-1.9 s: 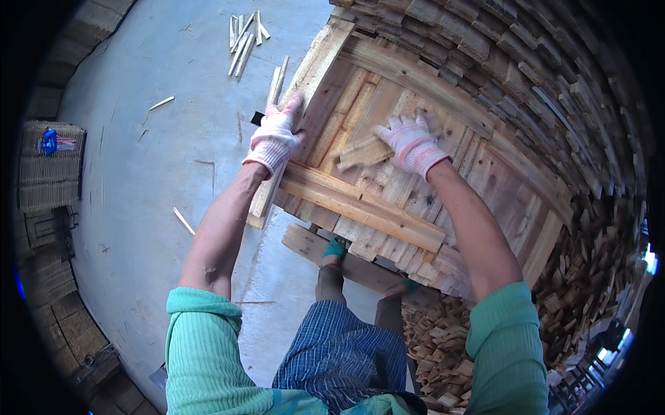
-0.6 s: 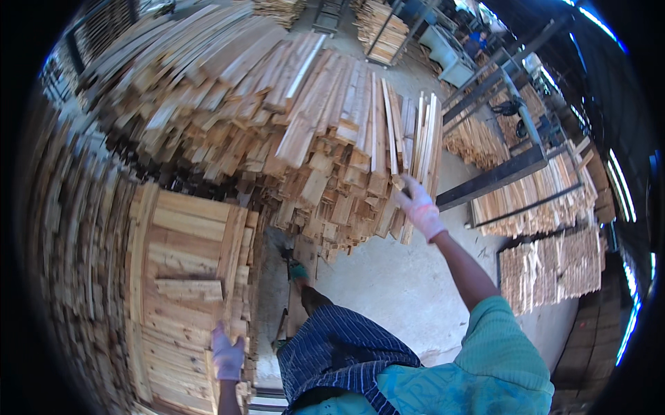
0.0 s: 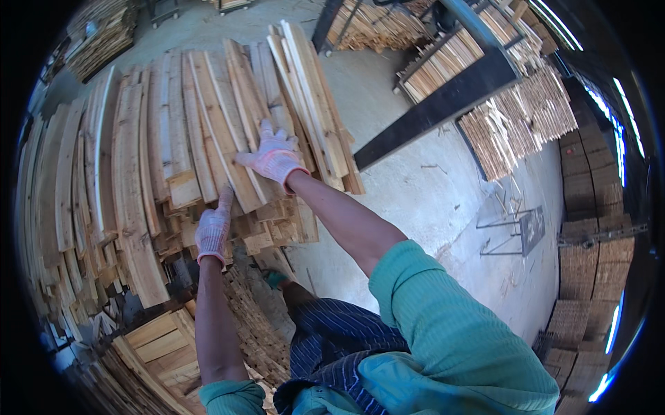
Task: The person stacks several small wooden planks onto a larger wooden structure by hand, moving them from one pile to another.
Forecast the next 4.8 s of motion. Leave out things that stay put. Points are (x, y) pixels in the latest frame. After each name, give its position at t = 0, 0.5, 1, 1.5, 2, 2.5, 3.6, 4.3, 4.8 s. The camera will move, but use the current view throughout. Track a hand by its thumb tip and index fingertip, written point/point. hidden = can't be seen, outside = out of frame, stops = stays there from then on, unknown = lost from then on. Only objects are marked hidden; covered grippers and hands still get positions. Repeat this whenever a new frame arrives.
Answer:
large bundle of wooden planks: (223, 130) (230, 136) (231, 189) (226, 189) (227, 236) (235, 230) (262, 268) (210, 410) (202, 411)
left hand: (224, 186)/(217, 215) (212, 183)/(204, 193) (217, 264)/(214, 259) (193, 245)/(208, 242) (218, 324)/(225, 298) (204, 274)/(221, 276) (226, 283)/(235, 268) outside/(220, 402) (229, 411)/outside
right hand: (239, 161)/(269, 122) (232, 168)/(261, 125) (268, 235)/(287, 194) (267, 203)/(283, 193) (310, 229)/(293, 232) (304, 235)/(291, 243) (317, 248)/(302, 252) (204, 362)/(202, 350) (193, 385)/(160, 364)

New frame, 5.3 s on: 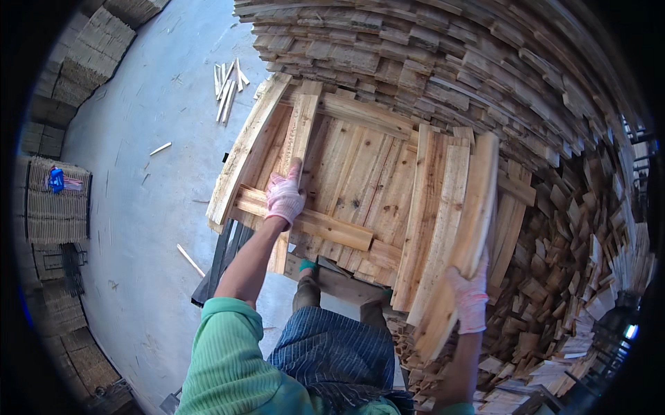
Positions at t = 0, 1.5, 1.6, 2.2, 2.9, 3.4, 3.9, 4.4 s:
knotty wooden plank: (294, 161) (265, 145) stops
orange-brown wooden plank: hidden (419, 211) (419, 211) (416, 218) (300, 167) stops
whitish wooden plank: hidden (447, 227) (446, 237) (472, 242) (380, 186) (331, 180) (312, 171) (312, 171)
grey-edged wooden plank: hidden hidden hidden hidden hidden hidden (465, 240) (499, 242)
left hand: (302, 194)/(295, 162) (276, 173)/(274, 155) (296, 184)/(296, 165) (419, 222)/(397, 198) (291, 169)/(282, 143) (240, 157)/(230, 147) (415, 233)/(409, 217) (452, 243)/(434, 231)
right hand: (454, 264)/(481, 243) (435, 233)/(470, 208) (437, 239)/(470, 215) (461, 248)/(494, 222) (368, 184)/(396, 156) (318, 177)/(348, 155) (454, 250)/(484, 222) (490, 246)/(515, 229)

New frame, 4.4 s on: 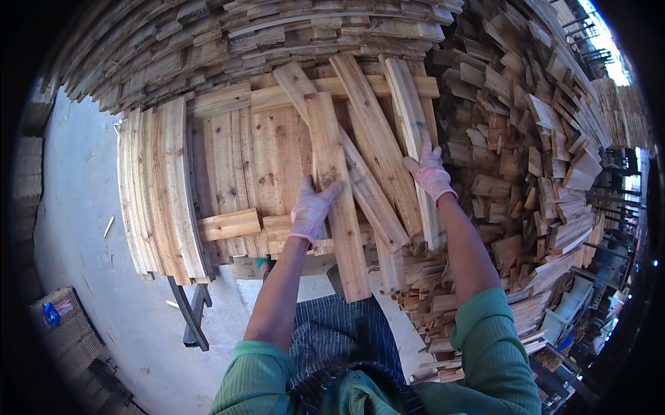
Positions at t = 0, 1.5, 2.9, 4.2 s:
short broken wooden plank: hidden (212, 154) (199, 173) (199, 173)
grey-edged wooden plank: (416, 154) (334, 174) (396, 156) (281, 161)
left hand: (344, 184)/(325, 180) (228, 182)/(207, 160) (131, 207)/(135, 208) (135, 208)/(131, 210)
right hand: (407, 163)/(428, 132) (319, 195)/(342, 146) (392, 171)/(403, 132) (264, 175)/(282, 138)

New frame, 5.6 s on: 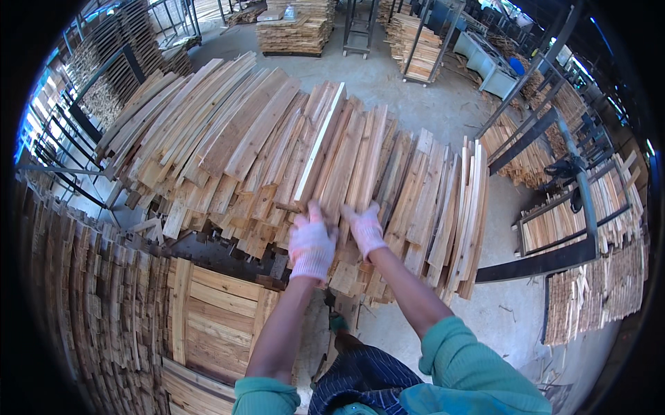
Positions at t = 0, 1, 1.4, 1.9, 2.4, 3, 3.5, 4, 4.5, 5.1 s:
tan wooden plank: (366, 161) (212, 408) (212, 409) (232, 410) (180, 414) (179, 411) stops
yellow-orange wooden plank: (338, 166) outside outside outside outside outside outside outside outside outside
left hand: (335, 234)/(309, 207) outside/(219, 414) outside outside outside outside outside outside outside (261, 198)/(275, 203)
right hand: (340, 209)/(373, 205) outside/(227, 397) (250, 412)/(229, 399) (267, 407)/(245, 401) (182, 394)/(171, 399) (182, 391)/(170, 397) outside outside outside/(255, 409) (301, 171)/(334, 152)

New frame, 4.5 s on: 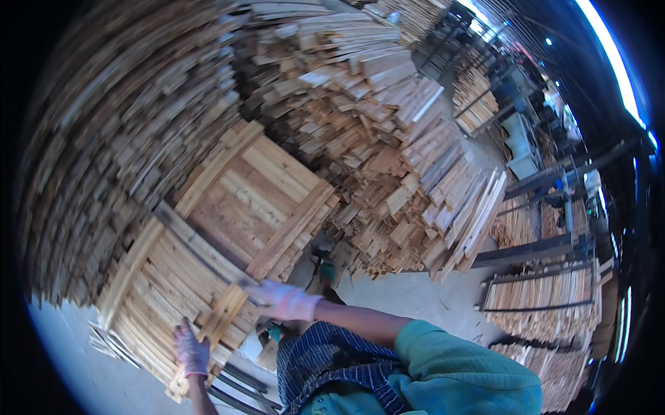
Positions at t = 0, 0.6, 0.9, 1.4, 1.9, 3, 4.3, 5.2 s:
yellow-orange wooden plank: (213, 327) (203, 343) stops
bundle of mixed wooden planks: hidden (416, 114) (406, 114) (410, 151) (402, 157) (344, 214) (175, 301) hidden
narrow orange wooden plank: hidden hidden hidden hidden hidden hidden (217, 250) (272, 187)
left hand: (210, 342)/(187, 318) (374, 114)/(369, 129) (378, 123)/(358, 131) (393, 200)/(388, 202) (364, 154)/(355, 167) (323, 250)/(327, 247) (174, 342)/(166, 350) (219, 286)/(181, 275)
right hand: (263, 310)/(252, 293) (403, 118)/(423, 123) (398, 123)/(421, 125) (433, 177)/(437, 178) (423, 176)/(429, 182) (381, 228)/(370, 227) (226, 270)/(217, 243) (281, 209)/(272, 179)

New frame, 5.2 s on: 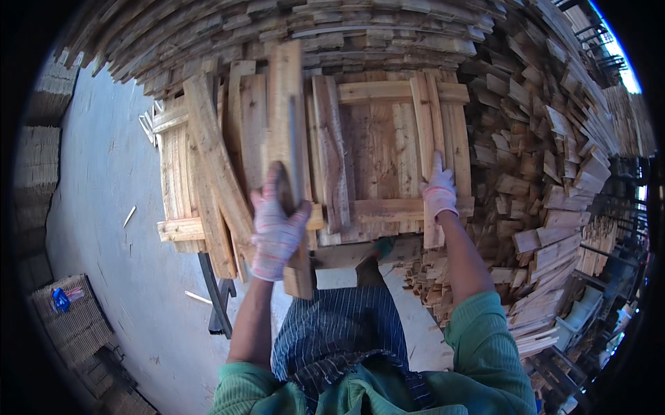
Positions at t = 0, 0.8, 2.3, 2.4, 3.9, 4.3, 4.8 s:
narrow orange wooden plank: (430, 156) (426, 153) (390, 159) (370, 161) (363, 155) stops
split wooden plank: (286, 166) (376, 152) (338, 157) stops
long brown wooden plank: hidden (204, 203) (235, 179) (235, 175) (257, 189) stops
light wooden plank: hidden (261, 163) (261, 163) (261, 163) (417, 152) (396, 158) (398, 156)
wide pale wooden plank: hidden hidden hidden hidden (452, 154) (452, 154) (423, 146)
left hand: (304, 204)/(274, 162) (302, 237)/(310, 201) (261, 207)/(226, 194) (262, 207)/(225, 188) (413, 177)/(394, 148) (397, 178)/(377, 158) (354, 203)/(342, 178)
right hand: (418, 181)/(437, 150) (358, 176)/(379, 153) (389, 171)/(401, 163) (373, 177)/(387, 162) (439, 153)/(467, 135) (444, 156)/(469, 133) (410, 146)/(436, 120)

